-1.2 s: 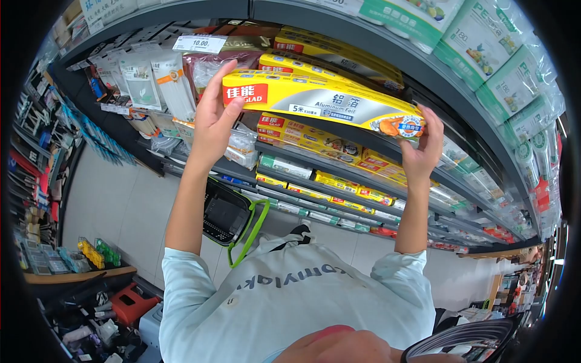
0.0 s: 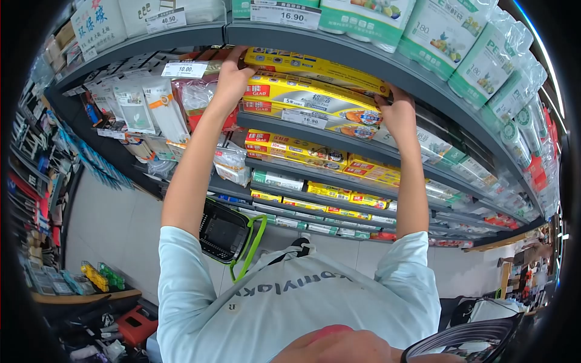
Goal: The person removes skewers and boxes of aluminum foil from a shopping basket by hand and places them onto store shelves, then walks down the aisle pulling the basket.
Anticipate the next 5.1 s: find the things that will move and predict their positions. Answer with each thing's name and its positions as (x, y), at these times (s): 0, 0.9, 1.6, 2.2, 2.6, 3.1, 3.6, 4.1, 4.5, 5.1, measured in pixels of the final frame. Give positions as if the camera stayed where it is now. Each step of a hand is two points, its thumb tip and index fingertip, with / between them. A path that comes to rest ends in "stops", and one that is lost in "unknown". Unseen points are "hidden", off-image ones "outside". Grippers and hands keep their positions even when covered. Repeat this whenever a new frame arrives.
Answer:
yellow Glad aluminum foil box: (316, 69) (312, 80) stops
left hand: (256, 68)/(256, 46) (252, 64)/(259, 73) (255, 66)/(261, 70) (253, 40)/(260, 46) (258, 42)/(267, 50) (232, 59)/(238, 61) (251, 106)/(241, 90) (254, 104)/(244, 86) (253, 110)/(243, 92) (289, 246)/(291, 242)
right hand: (379, 95)/(385, 77) (355, 102)/(369, 98) (360, 92)/(370, 87) (383, 65)/(385, 62) (378, 71)/(382, 65) (362, 91)/(373, 79) (363, 149)/(385, 129) (359, 146)/(386, 125) (365, 144)/(385, 124) (398, 98)/(403, 97)

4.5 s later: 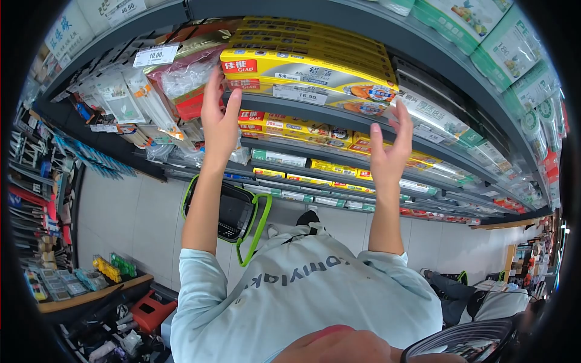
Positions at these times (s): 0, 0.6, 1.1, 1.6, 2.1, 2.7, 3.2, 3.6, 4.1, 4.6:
black shopping basket with green handle: (228, 211) (228, 211) (228, 211) (228, 211) (228, 211) (205, 219) (212, 220) (218, 222) (215, 224) (203, 223)
left hand: (237, 90)/(224, 70) (290, 234)/(293, 229) (244, 265)/(244, 265) (244, 275)/(244, 276) (248, 280)/(251, 281) (254, 295)/(253, 290) (283, 292)/(282, 289) (294, 293)/(287, 289) (283, 302)/(275, 299) (256, 324)/(252, 317)
right hand: (372, 125)/(396, 102) (411, 70)/(417, 69) (407, 72)/(410, 66) (395, 66)/(395, 56) (269, 196)/(269, 195) (272, 244)/(270, 238) (276, 239)/(275, 230) (279, 243)/(277, 235) (277, 243)/(273, 234) (286, 258)/(284, 253)

